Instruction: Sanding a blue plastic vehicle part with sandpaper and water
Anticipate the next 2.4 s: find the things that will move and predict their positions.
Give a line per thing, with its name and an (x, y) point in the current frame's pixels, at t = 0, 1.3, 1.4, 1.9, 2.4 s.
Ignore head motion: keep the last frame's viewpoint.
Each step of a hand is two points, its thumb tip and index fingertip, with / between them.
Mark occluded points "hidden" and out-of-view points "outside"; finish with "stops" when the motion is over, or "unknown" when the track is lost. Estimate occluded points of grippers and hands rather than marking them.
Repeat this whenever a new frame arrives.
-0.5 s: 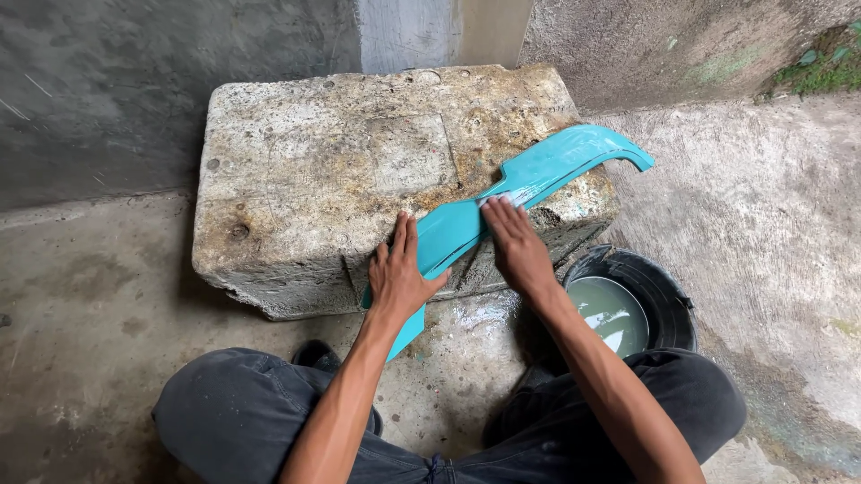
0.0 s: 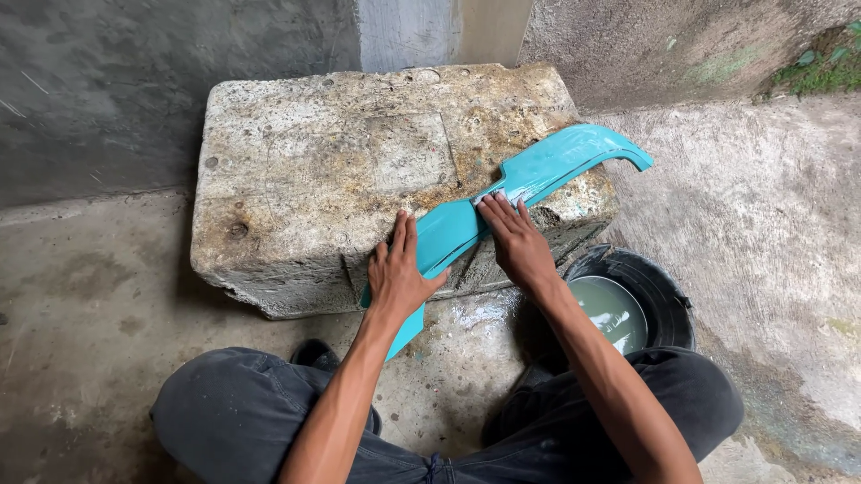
small dark piece of sandpaper: (491, 203) (462, 222) (452, 229) (454, 228) (471, 217)
right hand: (499, 231)/(476, 208) (481, 247)/(451, 225) (473, 253)/(442, 232) (474, 252)/(445, 232) (487, 242)/(460, 220)

